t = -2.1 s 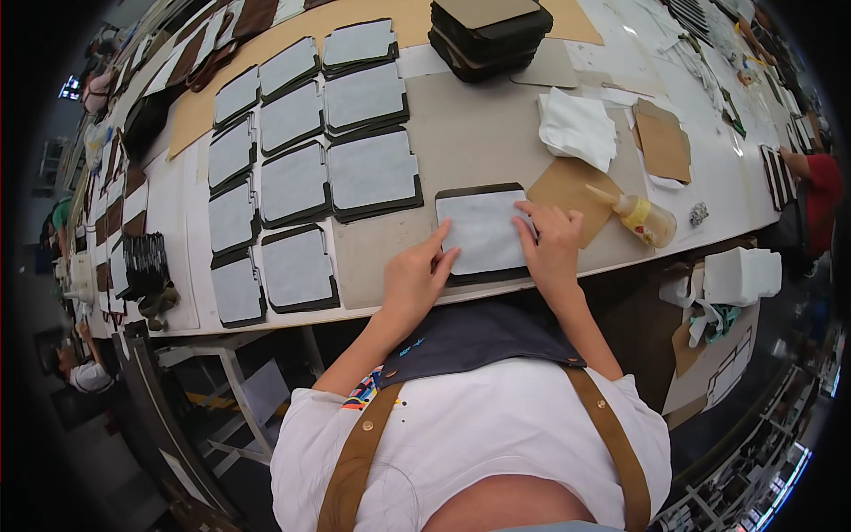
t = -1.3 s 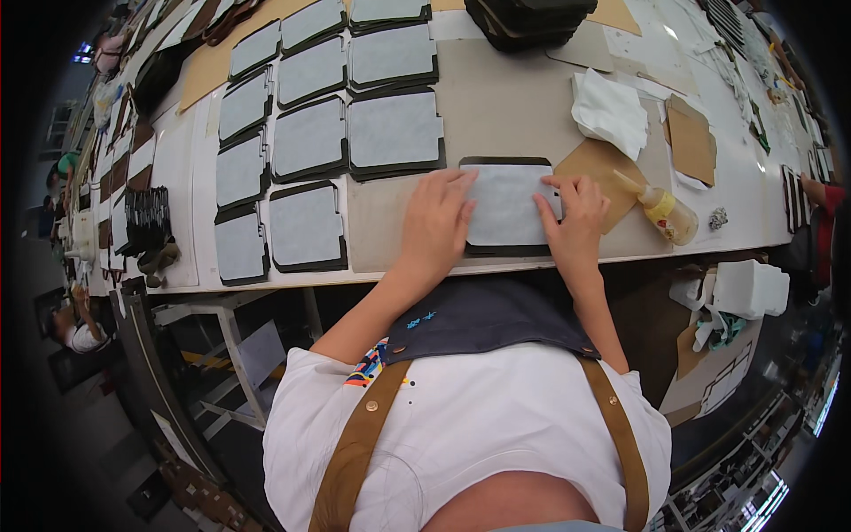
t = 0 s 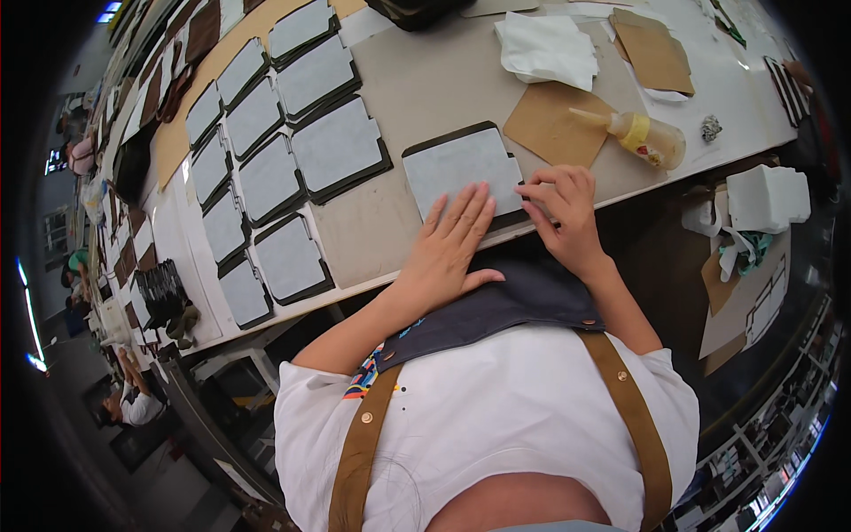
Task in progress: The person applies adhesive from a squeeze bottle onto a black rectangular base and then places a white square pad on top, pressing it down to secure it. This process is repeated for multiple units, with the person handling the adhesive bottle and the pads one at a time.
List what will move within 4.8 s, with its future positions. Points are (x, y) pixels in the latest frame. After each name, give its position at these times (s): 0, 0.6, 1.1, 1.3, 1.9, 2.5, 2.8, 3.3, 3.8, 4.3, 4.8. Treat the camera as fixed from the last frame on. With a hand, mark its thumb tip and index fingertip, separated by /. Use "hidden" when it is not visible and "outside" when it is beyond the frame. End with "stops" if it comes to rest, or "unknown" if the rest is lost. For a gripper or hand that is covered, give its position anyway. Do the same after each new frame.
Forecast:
glue squeeze bottle with yellow label: (646, 138) (646, 138) (646, 138) (646, 138) (646, 138) (646, 138) (646, 138) (644, 139) (681, 148) (587, 165) (583, 163)
black base with white pad: (463, 178) (463, 178) (463, 188) (402, 190) (209, 124) (203, 115) stops
left hand: (501, 278)/(490, 198) (431, 246)/(415, 206) (420, 186)/(424, 189) (361, 198)/(358, 195) (184, 140)/(189, 138) (181, 125)/(178, 130) (214, 109)/(221, 118) (401, 162)/(405, 162) (409, 187)/(412, 182) (406, 202)/(397, 210) (395, 196)/(394, 209)
right hand: (529, 206)/(526, 187) (510, 220)/(513, 206) (507, 236)/(508, 227) (524, 210)/(524, 195) (549, 167)/(547, 158) (558, 170)/(556, 159) (679, 149)/(700, 139) (662, 144)/(665, 143) (707, 168)/(703, 143) (590, 177)/(629, 147) (585, 176)/(627, 149)

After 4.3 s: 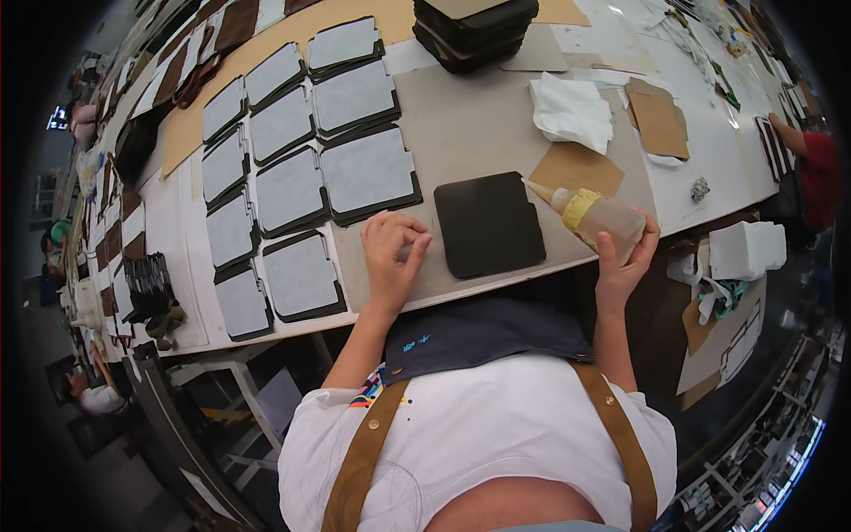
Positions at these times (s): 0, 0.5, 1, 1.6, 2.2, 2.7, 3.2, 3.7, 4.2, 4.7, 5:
glue squeeze bottle with yellow label: (600, 221) (597, 219) (594, 220) (564, 227) (507, 225) (516, 174) (516, 187) (557, 200) (604, 151) (598, 155) (600, 170)
left hand: (429, 237)/(418, 243) (420, 230)/(416, 242) (419, 230)/(416, 240) (420, 229)/(416, 240) (422, 230)/(416, 241) (407, 224)/(407, 222) (409, 224)/(408, 221) (406, 222)/(408, 219) (405, 224)/(405, 222) stops
right hand: (601, 231)/(634, 207) (596, 230)/(632, 209) (594, 233)/(630, 210) (556, 241)/(600, 210) (500, 249)/(542, 199) (530, 188)/(544, 124) (532, 198)/(532, 138) (599, 200)/(572, 147) (637, 157)/(628, 115) (621, 163)/(617, 117) (623, 183)/(621, 127)

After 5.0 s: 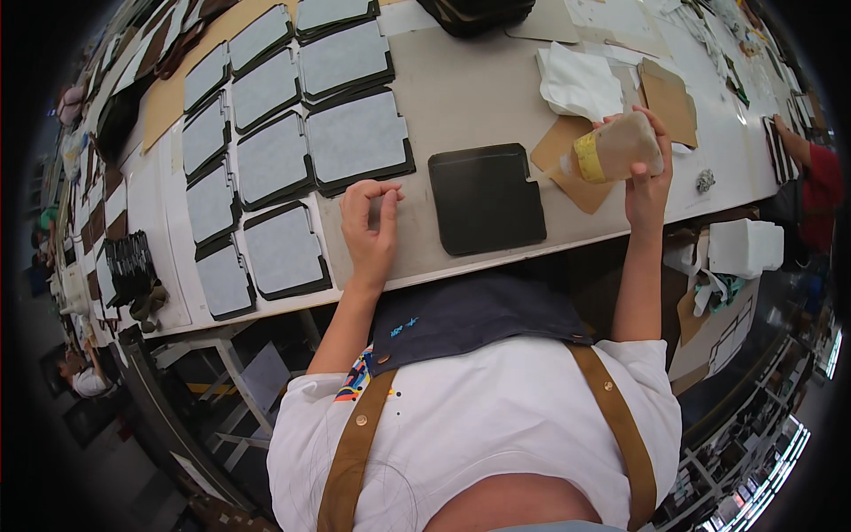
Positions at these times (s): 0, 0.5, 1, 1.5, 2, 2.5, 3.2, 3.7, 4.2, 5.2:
glue squeeze bottle with yellow label: (612, 150) (620, 165) (620, 180) (616, 184) (646, 218) (605, 284) (555, 295) (595, 248) (641, 193) (644, 202)
left hand: (389, 194)/(393, 190) (392, 195)/(393, 191) (392, 194)/(393, 189) (391, 194)/(392, 190) (391, 192)/(392, 187) (388, 189)/(390, 182) (392, 189)/(395, 183) (389, 190)/(392, 185) (387, 191)/(389, 187) (576, 135)/(586, 116)
right hand: (636, 167)/(634, 107) (643, 189)/(643, 119) (644, 207)/(642, 130) (639, 209)/(635, 133) (682, 236)/(665, 196) (603, 311)/(653, 286) (533, 326)/(604, 296) (629, 288)/(629, 230) (658, 177)/(693, 168) (716, 67)/(711, 75)

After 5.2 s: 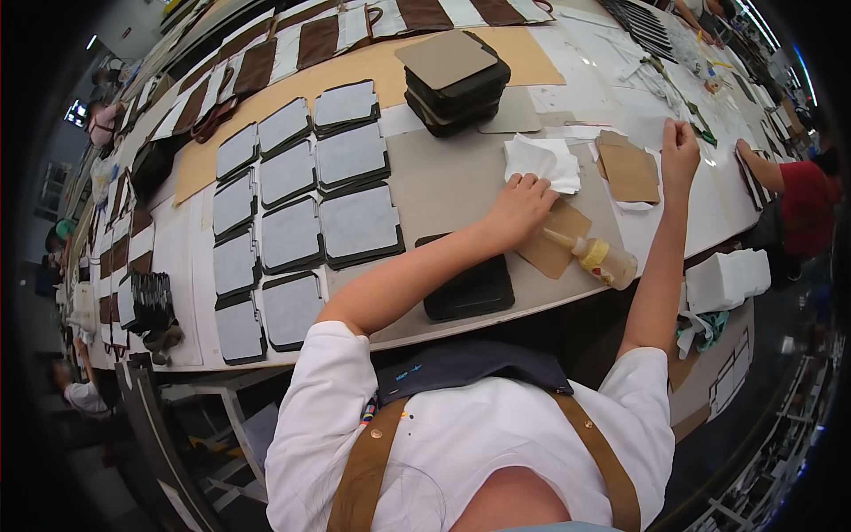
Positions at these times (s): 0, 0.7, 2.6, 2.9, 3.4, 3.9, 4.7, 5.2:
white square pad: (540, 162) (481, 223) (467, 273) (461, 272) stops
left hand: (543, 213)/(551, 194) (458, 202)/(484, 208) (435, 288)/(428, 252) (432, 287)/(433, 264) (434, 287)/(431, 264) (433, 289)/(430, 265) (428, 289)/(428, 265) (466, 287)/(452, 240)
right hand: (661, 119)/(659, 128) (515, 253)/(536, 237) (501, 267)/(506, 265) (493, 260)/(499, 259) (494, 260)/(502, 256) (497, 263)/(498, 248) stops

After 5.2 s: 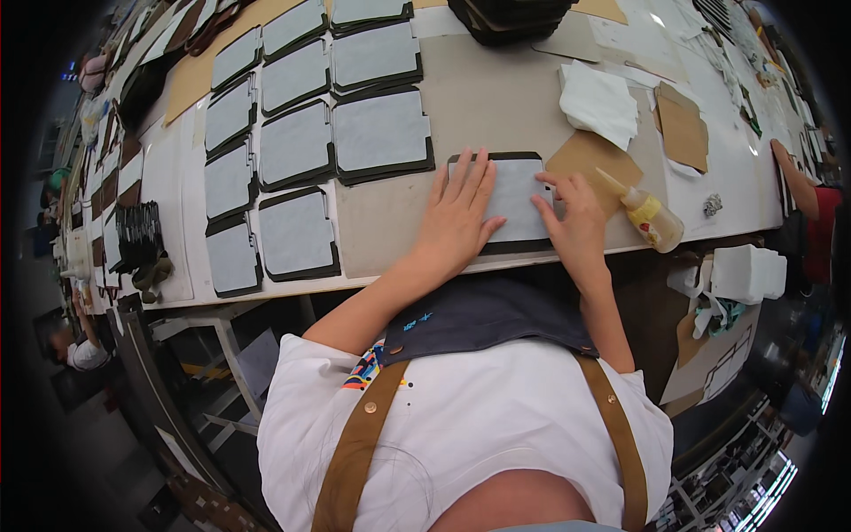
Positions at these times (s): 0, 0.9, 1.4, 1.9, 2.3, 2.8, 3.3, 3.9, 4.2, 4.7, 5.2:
left hand: (498, 218)/(489, 163) (548, 284)/(557, 210) (460, 297)/(469, 232) (449, 274)/(453, 241) (447, 267)/(452, 241) (391, 222)/(410, 198) (387, 209)/(416, 203) (427, 215)/(437, 224) (423, 214)/(434, 224) (423, 217)/(434, 223) (428, 214)/(441, 227)
right hand: (539, 200)/(545, 179) (574, 216)/(582, 191) (530, 254)/(536, 238) (529, 252)/(536, 233) (521, 252)/(531, 235) (499, 254)/(506, 234) (496, 248)/(504, 240) (499, 241)/(509, 239) (500, 238)/(507, 239) (478, 253)/(488, 240) (480, 245)/(485, 241)

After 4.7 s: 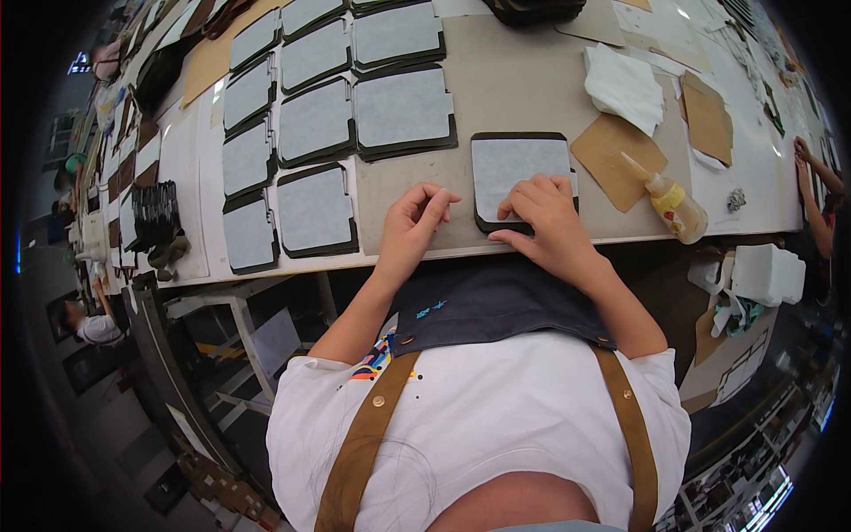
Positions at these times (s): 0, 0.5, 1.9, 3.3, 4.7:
glue squeeze bottle with yellow label: (677, 209) (677, 209) (673, 209) (641, 193) (634, 200)
black rectangular base: (523, 181) (519, 178) (245, 88) stops
white square pad: (521, 177) (517, 174) (245, 87) stops
left hand: (445, 194)/(456, 202) (449, 192)/(463, 206) (272, 83)/(276, 77) (428, 148)/(415, 154) (425, 147)/(415, 153)
right hand: (500, 234)/(511, 220) (503, 225)/(508, 220) (691, 210)/(697, 201) (640, 208)/(681, 186) (627, 214)/(672, 191)

